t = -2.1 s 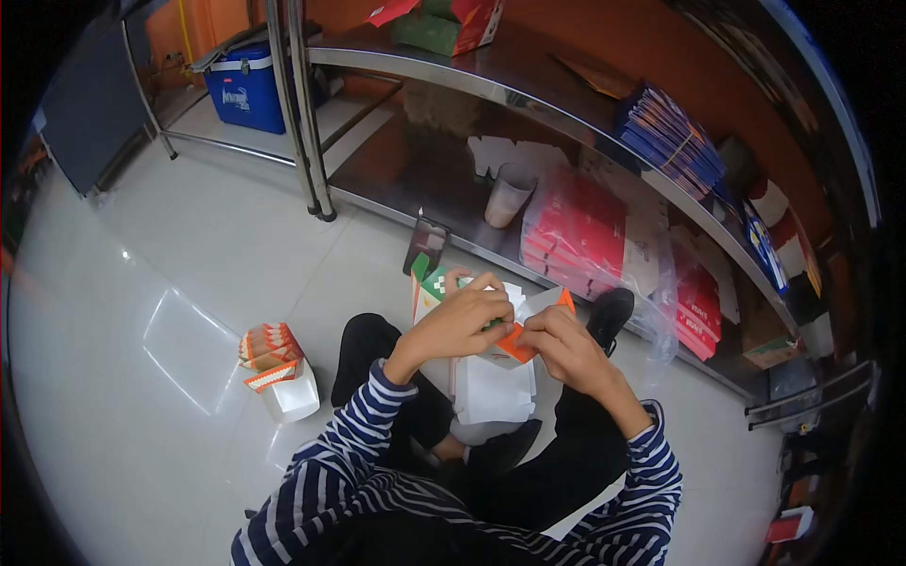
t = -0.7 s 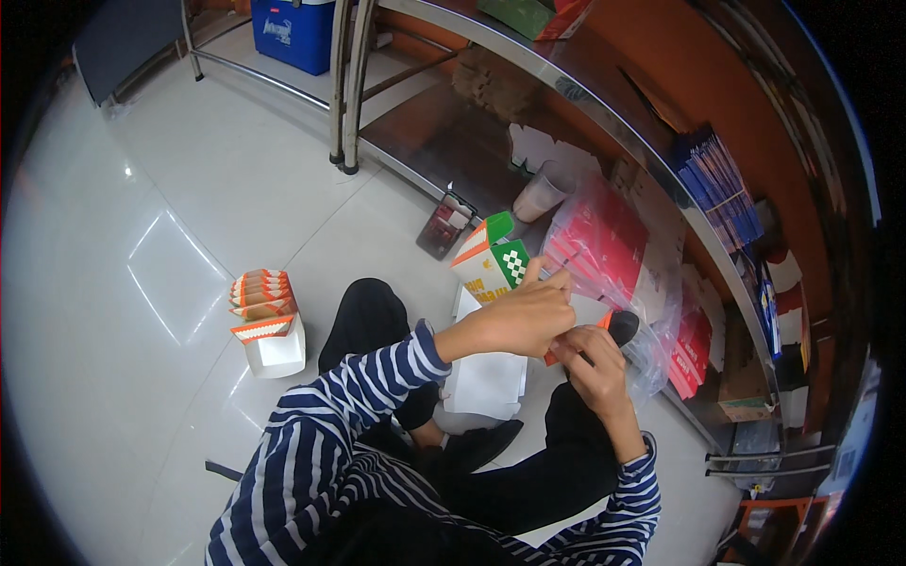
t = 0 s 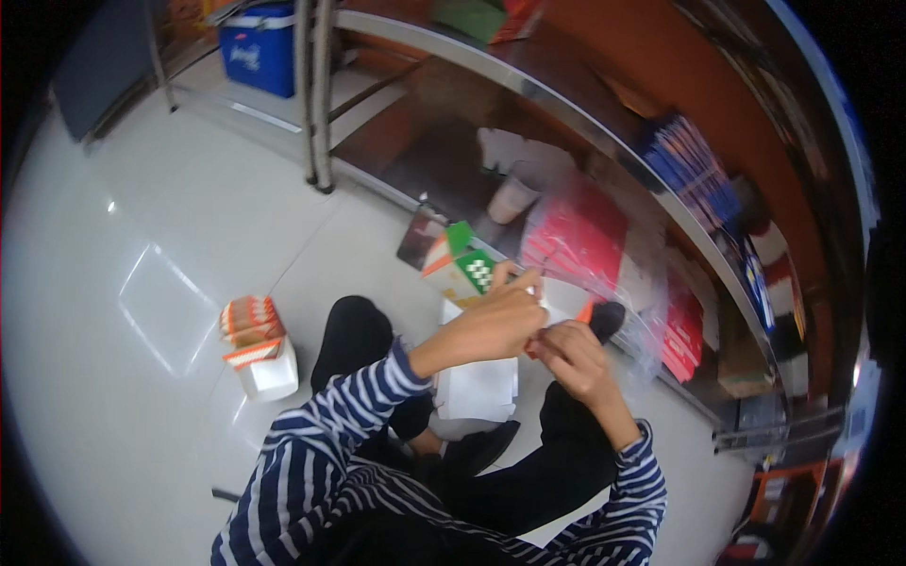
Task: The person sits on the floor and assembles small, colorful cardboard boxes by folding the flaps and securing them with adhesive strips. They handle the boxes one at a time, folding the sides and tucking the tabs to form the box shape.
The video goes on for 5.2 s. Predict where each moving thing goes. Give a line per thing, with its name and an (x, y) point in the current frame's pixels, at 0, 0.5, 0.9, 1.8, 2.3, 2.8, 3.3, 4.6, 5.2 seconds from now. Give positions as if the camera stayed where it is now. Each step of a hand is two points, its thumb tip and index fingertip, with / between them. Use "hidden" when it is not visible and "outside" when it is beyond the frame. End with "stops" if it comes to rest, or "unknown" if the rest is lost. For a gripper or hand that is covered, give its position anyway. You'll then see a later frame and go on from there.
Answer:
orange, green and white cardboard food box: (510, 290) (536, 296) (509, 329) (515, 251) (530, 298) (513, 290) (517, 389) (556, 272) (554, 264)
left hand: (525, 337)/(529, 325) (494, 305)/(504, 300) (486, 323)/(507, 312) (493, 302)/(465, 249) (513, 339)/(509, 315) (486, 351)/(499, 347) (517, 335)/(553, 294) (509, 332)/(535, 309) (510, 342)/(532, 321)
right hand: (541, 358)/(537, 345) (507, 324)/(517, 317) (492, 329)/(508, 292) (546, 314)/(554, 269) (559, 315)/(559, 275) (569, 309)/(590, 259) (548, 330)/(552, 299) (544, 334)/(551, 326) (539, 340)/(541, 333)

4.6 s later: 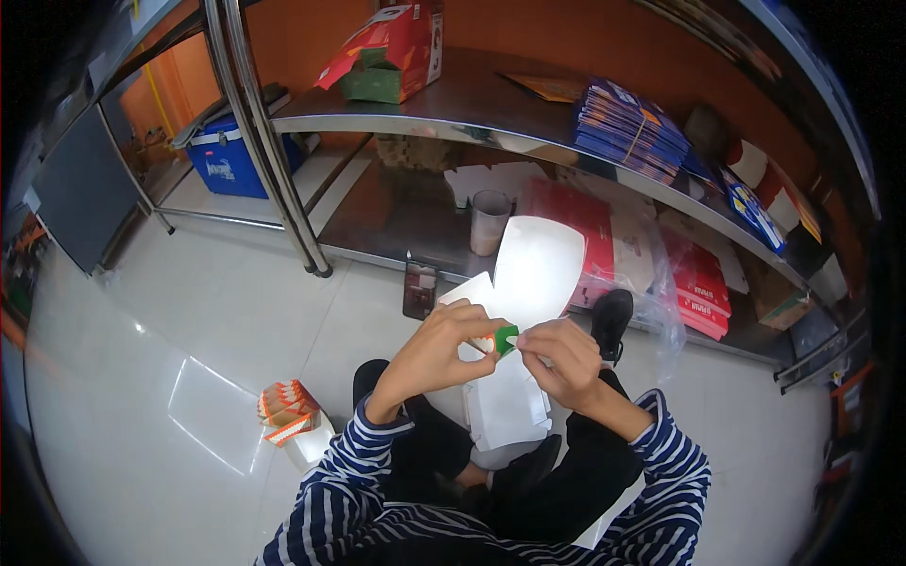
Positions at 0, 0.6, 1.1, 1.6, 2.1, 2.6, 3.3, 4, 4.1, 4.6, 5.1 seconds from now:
orange, green and white cardboard food box: (517, 290) (515, 283) (546, 317) (482, 392) (477, 372) (449, 383) (454, 385) (299, 419) (267, 460) (322, 488) (311, 468)
left hand: (490, 357)/(508, 330) (495, 366)/(512, 341) (482, 360)/(486, 349) (421, 368)/(431, 370) (405, 323)/(418, 313) (412, 322)/(410, 313) (416, 331)/(415, 326) (259, 410)/(250, 398) (230, 436)/(221, 424) (297, 484)/(289, 467) (300, 424)/(280, 381)
right hand: (525, 350)/(523, 342) (524, 357)/(521, 350) (516, 335)/(531, 316) (485, 315)/(470, 337) (478, 304)/(465, 310) (472, 319)/(458, 312) (472, 329)/(466, 321) (513, 350)/(500, 324) (486, 363)/(471, 344) (330, 457)/(320, 451) (342, 452)/(327, 447)

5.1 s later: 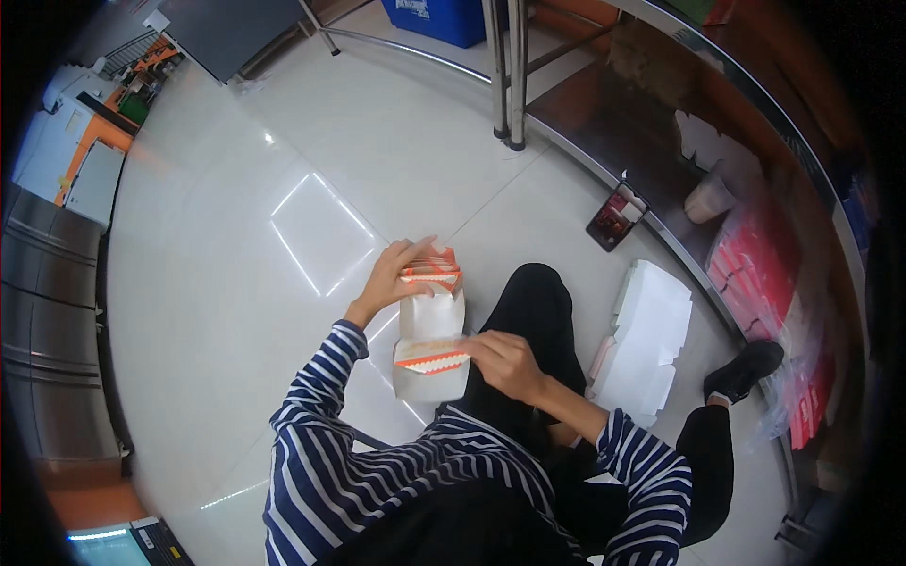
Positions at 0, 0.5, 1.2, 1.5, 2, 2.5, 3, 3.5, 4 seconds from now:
orange, green and white cardboard food box: (430, 359) (427, 315) (431, 328) (437, 327) (422, 315) (404, 333) (424, 313) (389, 314) (429, 317)
stack of nested orange and white boxes: (430, 287) (430, 277) (438, 278) (439, 279) (436, 274) (439, 283) (436, 281) (395, 282) (418, 280)
left hand: (433, 298)/(432, 243) (431, 266)/(429, 251) (429, 272)/(429, 254) (426, 272)/(427, 253) (420, 264)/(420, 248) (421, 265)/(422, 247) (421, 272)/(422, 255) (347, 306)/(350, 290) (417, 314)/(413, 299)
right hand: (473, 356)/(462, 344) (452, 297)/(442, 284) (430, 304)/(424, 297) (433, 311)/(433, 296) (426, 366)/(427, 361) (424, 368)/(425, 359) (419, 355)/(422, 353) (395, 356)/(406, 337) (450, 316)/(459, 303)

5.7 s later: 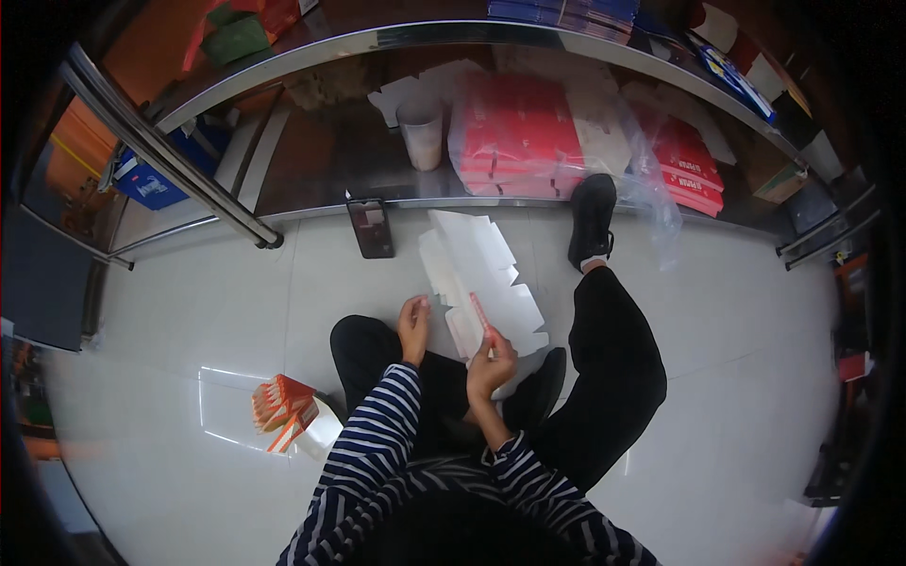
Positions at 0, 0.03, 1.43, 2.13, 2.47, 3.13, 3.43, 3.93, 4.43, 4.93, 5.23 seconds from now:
orange, green and white cardboard food box: (476, 286) (468, 287) (478, 301) (466, 267) (448, 246) (422, 243) (416, 254) (467, 256) (481, 274) (472, 273) (487, 265)
left hand: (427, 302)/(427, 296) (429, 303)/(426, 296) (440, 283)/(433, 283) (465, 295)/(456, 287) (452, 290)/(452, 280) (455, 303)/(463, 292) (457, 310)/(455, 301) (468, 314)/(463, 302) (469, 322)/(463, 319) (446, 317)/(441, 312) (461, 311)/(458, 306)
right hand: (485, 336)/(492, 330) (493, 331)/(500, 326) (458, 271)/(465, 267) (468, 279)/(459, 277) (482, 248)/(464, 230) (472, 293)/(463, 281) (450, 300)/(445, 292) (458, 312)/(442, 279) (551, 322)/(547, 271) (462, 303)/(460, 294) (472, 306)/(469, 293)

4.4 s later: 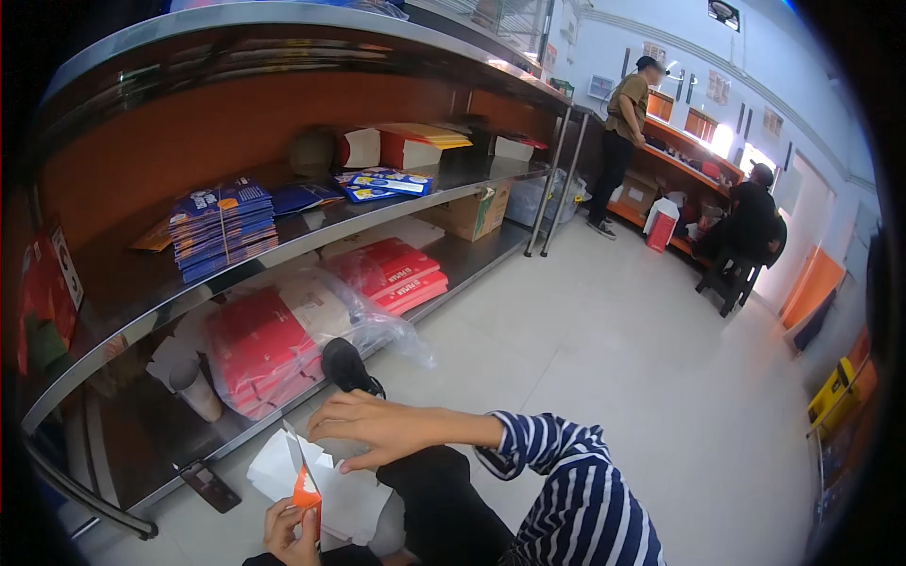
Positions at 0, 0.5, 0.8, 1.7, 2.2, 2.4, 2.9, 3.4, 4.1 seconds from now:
orange, green and white cardboard food box: (294, 475) (287, 478) (295, 466) (303, 456) (281, 475) (286, 468) (278, 469) (285, 468) (259, 487)
left hand: (310, 512)/(303, 512) (285, 517)/(279, 516) (295, 508)/(289, 506) (318, 498)/(313, 495) (310, 509)/(302, 503) (310, 508)/(304, 503) (293, 505)/(286, 498) (292, 504)/(287, 500) (263, 516)/(259, 516)
right hand: (344, 475)/(314, 448) (290, 502)/(286, 498) (300, 501)/(292, 494) (321, 493)/(311, 487) (314, 505)/(292, 500) (303, 511)/(273, 502) (294, 510)/(262, 490) (301, 511)/(266, 490) (540, 266)/(552, 226)

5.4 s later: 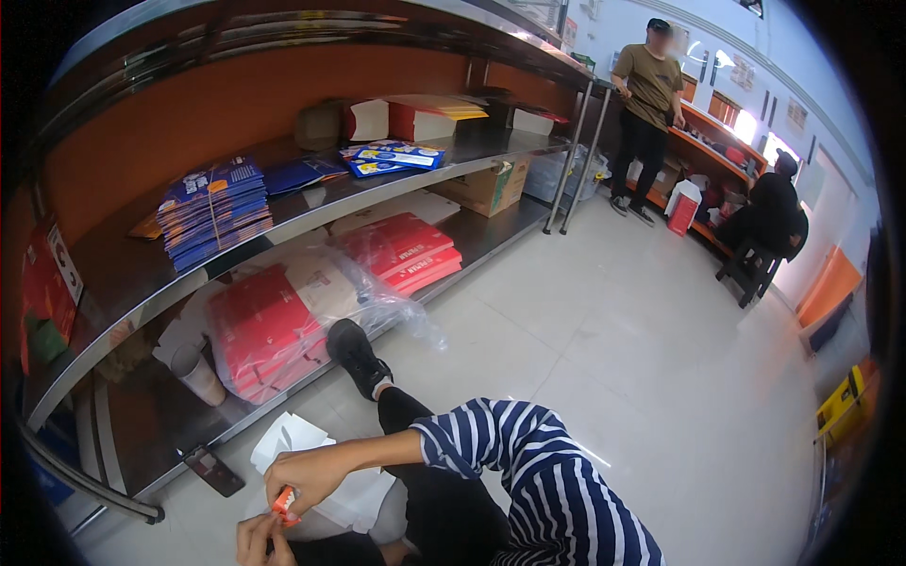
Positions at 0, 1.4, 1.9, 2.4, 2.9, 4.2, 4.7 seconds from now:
orange, green and white cardboard food box: (283, 498) (280, 507) (277, 472) (286, 481) (290, 467) (303, 462) (302, 463)
left hand: (275, 520)/(272, 516) (290, 522)/(263, 496) (284, 502)/(257, 473) (272, 506)/(262, 500) (260, 497)/(253, 495) (325, 510)/(322, 501) (325, 507)/(316, 498)
right hand: (300, 521)/(287, 510) (305, 519)/(294, 515) (286, 462)/(287, 456) (293, 473)/(291, 467) (294, 472)/(281, 471) (322, 484)/(320, 482) (334, 492)/(328, 488)

